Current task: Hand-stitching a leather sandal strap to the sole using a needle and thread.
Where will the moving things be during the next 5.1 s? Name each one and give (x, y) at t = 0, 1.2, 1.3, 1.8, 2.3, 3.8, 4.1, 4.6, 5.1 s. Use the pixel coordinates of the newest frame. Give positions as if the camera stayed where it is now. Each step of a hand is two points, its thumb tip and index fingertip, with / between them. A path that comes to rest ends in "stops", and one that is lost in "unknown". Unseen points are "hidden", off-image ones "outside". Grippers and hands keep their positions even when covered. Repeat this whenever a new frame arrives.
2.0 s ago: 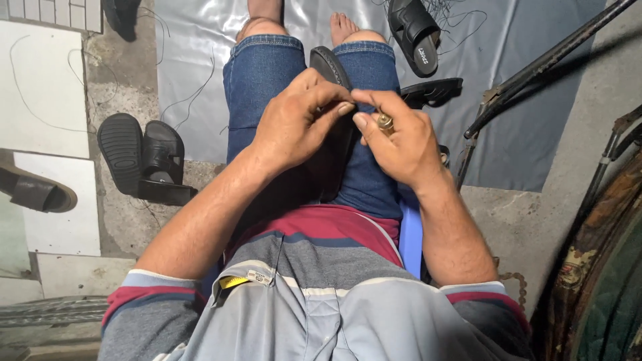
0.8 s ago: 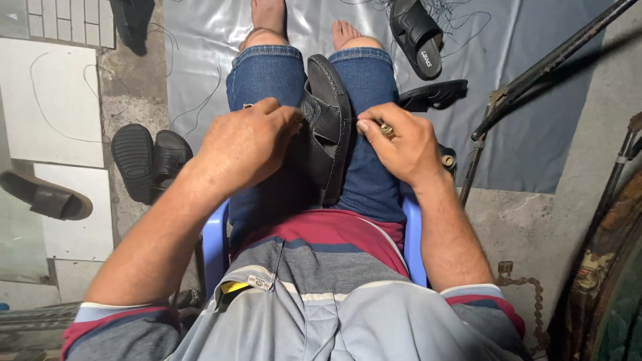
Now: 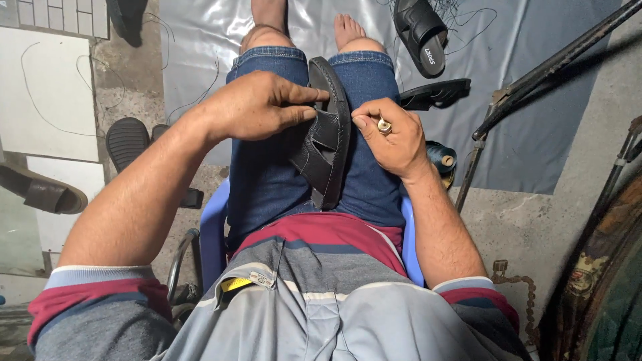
black leather sandal: (324, 132) (332, 122) (332, 126) (336, 119) (319, 121) (337, 120) (337, 115) (340, 118) (346, 118)
brass-handled stitching awl: (383, 125) (367, 167) (371, 168) (374, 155) (372, 140) (376, 118) stops
dark stitching thread: (349, 116) hidden hidden hidden (268, 110) hidden hidden hidden hidden
left hand: (316, 116)/(322, 98) (330, 161)/(317, 138) (332, 166)/(319, 145) (339, 153)/(322, 135) (245, 99)/(226, 69) (340, 144)/(343, 97) (331, 142)/(341, 94) (332, 141)/(344, 93) (340, 136)/(355, 86)
right hand: (358, 115)/(355, 112) (339, 162)/(351, 140) (345, 165)/(355, 144) (348, 149)/(356, 136) (346, 138)/(351, 128) (381, 125)/(367, 110) (379, 122)/(363, 111) (388, 127)/(358, 114) (385, 126)/(365, 109)

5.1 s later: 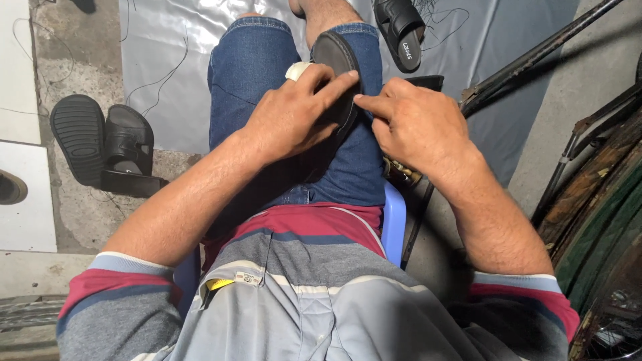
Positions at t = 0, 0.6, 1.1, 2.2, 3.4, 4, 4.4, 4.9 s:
black leather sandal: (339, 106) (337, 104) (333, 99) (333, 99) (334, 105) (336, 103) (334, 86) (327, 83)
brass-handled stitching awl: (371, 109) (361, 102) (358, 109) (358, 119) (362, 122) (406, 120) (412, 135) (390, 106)
dark stitching thread: hidden hidden hidden (336, 83) hidden (374, 110) (373, 114) (355, 94)
left hand: (332, 125)/(352, 72) (337, 124)/(337, 54) (330, 121)/(336, 64) (324, 89)/(328, 85) (324, 99)/(349, 78) (336, 116)/(351, 76) (352, 106)/(355, 98) (349, 102)/(354, 95)
right hand: (379, 117)/(358, 98) (367, 110)/(358, 94) (351, 104)/(356, 95) (348, 113)/(353, 94) (348, 113)/(350, 94) (412, 122)/(399, 89) (395, 135)/(388, 91) (361, 97)/(363, 90)

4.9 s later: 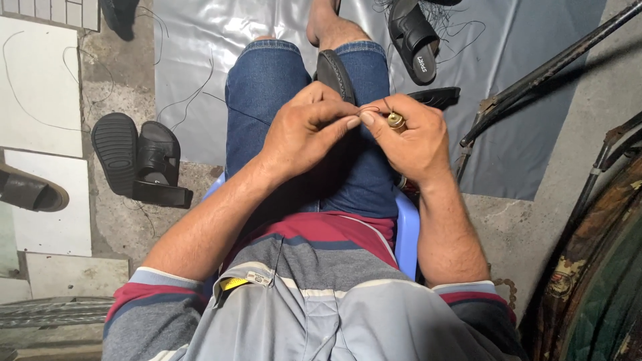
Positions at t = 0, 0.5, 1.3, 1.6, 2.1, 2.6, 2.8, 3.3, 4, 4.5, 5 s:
black leather sandal: (334, 100) (339, 120) (336, 122) (329, 128) (332, 125) (327, 133) (326, 127) (322, 122) (330, 120) stops
brass-handled stitching awl: (395, 120) (399, 130) (522, 125) (388, 133) (395, 132) (393, 136) (395, 136) (427, 122) (372, 127) (370, 123) (370, 119)
dark stitching thread: (361, 110) (361, 124) (383, 118) (362, 123) (357, 122) (351, 122) (351, 121) (262, 100) hidden hidden hidden
left hand: (355, 118)/(360, 111) (343, 141)/(344, 136) (321, 152)/(327, 127) (305, 138)/(309, 130) (331, 140)/(327, 96) (332, 122)/(328, 98) (326, 111)/(335, 96) (231, 50)/(243, 59) (347, 147)/(325, 108) (351, 141)/(319, 111) (351, 138)/(321, 109)
right hand: (368, 113)/(369, 106) (370, 120)/(372, 134) (512, 104)/(532, 85) (366, 126)/(367, 120) (356, 141)/(371, 115) (368, 128)/(359, 121) (368, 124)/(360, 119) (403, 112)/(400, 105) (377, 133)/(356, 122) (382, 123)/(355, 115) (385, 120)/(355, 113)

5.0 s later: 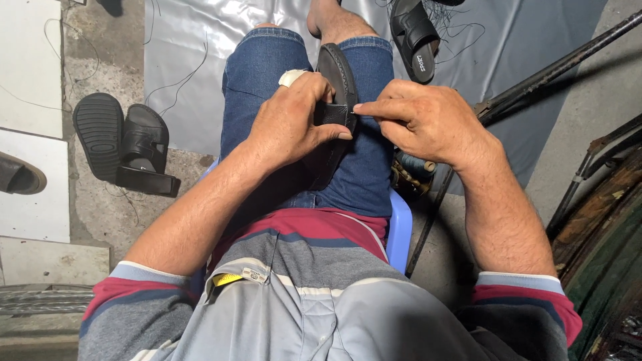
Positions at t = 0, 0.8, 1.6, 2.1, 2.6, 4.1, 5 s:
black leather sandal: (336, 113) (342, 103) (340, 104) (350, 146) (353, 165) (344, 103) (347, 104)
brass-handled stitching awl: (373, 116) hidden (361, 111) (380, 181) hidden (368, 126) (372, 124)
left hand: (353, 135)/(323, 103) (361, 134)/(354, 85) (361, 129)/(350, 80) (355, 186)/(355, 156) (361, 193)/(370, 196) (344, 112)/(353, 104) (333, 120)/(365, 107)
right hand: (388, 119)/(358, 109) (383, 121)/(366, 112) (365, 107)/(364, 104) (379, 182)/(385, 181) (390, 201)/(398, 210) (370, 129)/(372, 107) (374, 131)/(373, 109)

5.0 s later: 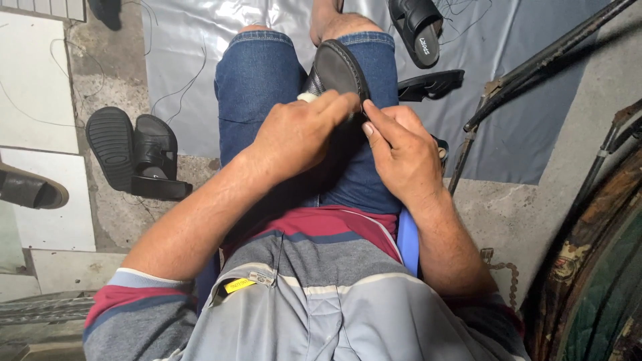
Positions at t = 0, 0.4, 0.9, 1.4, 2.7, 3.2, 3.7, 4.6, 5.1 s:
black leather sandal: (338, 100) (336, 108) (336, 101) (337, 101) (328, 113) (321, 111) (327, 116) (329, 115) (335, 112)
brass-handled stitching awl: (366, 118) (386, 134) (413, 156) (390, 150) (387, 128) (390, 111) (386, 118) (383, 126) (374, 116)
dark stitching thread: hidden (379, 106) (377, 131) (369, 109) (357, 115) (282, 95) (347, 110) hidden hidden
left hand: (326, 117)/(357, 101) (322, 118)/(352, 81) (355, 134)/(364, 121) (344, 119)/(350, 113) (308, 136)/(308, 113) (205, 87)/(228, 91) (320, 111)/(327, 94) (321, 128)/(326, 76) (344, 137)/(329, 102)
right hand: (369, 125)/(366, 102) (438, 133)/(412, 100) (390, 160)/(382, 112) (366, 155)/(376, 92) (365, 122)/(366, 103) (364, 105)/(366, 108) (355, 109)/(350, 109) (392, 131)/(369, 117) (383, 116)/(359, 110)

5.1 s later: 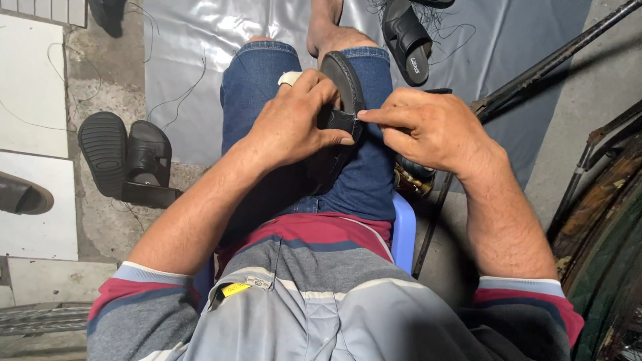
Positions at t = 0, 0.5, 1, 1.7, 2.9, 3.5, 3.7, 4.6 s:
black leather sandal: (339, 118) (341, 110) (338, 105) (340, 116) (348, 112) (346, 106) (346, 109) (334, 119)
brass-handled stitching awl: (376, 122) (357, 111) (352, 107) (374, 130) (412, 125) (395, 108) (399, 123) (392, 118)
dark stitching thread: hidden hidden hidden hidden (383, 109) (368, 108) (364, 126) (366, 106)
left hand: (347, 142)/(333, 109) (362, 132)/(331, 103) (353, 126)/(329, 102) (341, 130)/(340, 124) (367, 128)/(374, 94) (353, 130)/(356, 124) (350, 131)/(350, 127) (297, 109)/(314, 117)
right hand: (385, 123)/(362, 117) (376, 122)/(372, 119) (358, 115)/(364, 109) (360, 122)/(362, 107) (414, 126)/(400, 96) (378, 108)/(382, 110) (375, 125)/(373, 120) (377, 111)/(379, 108)

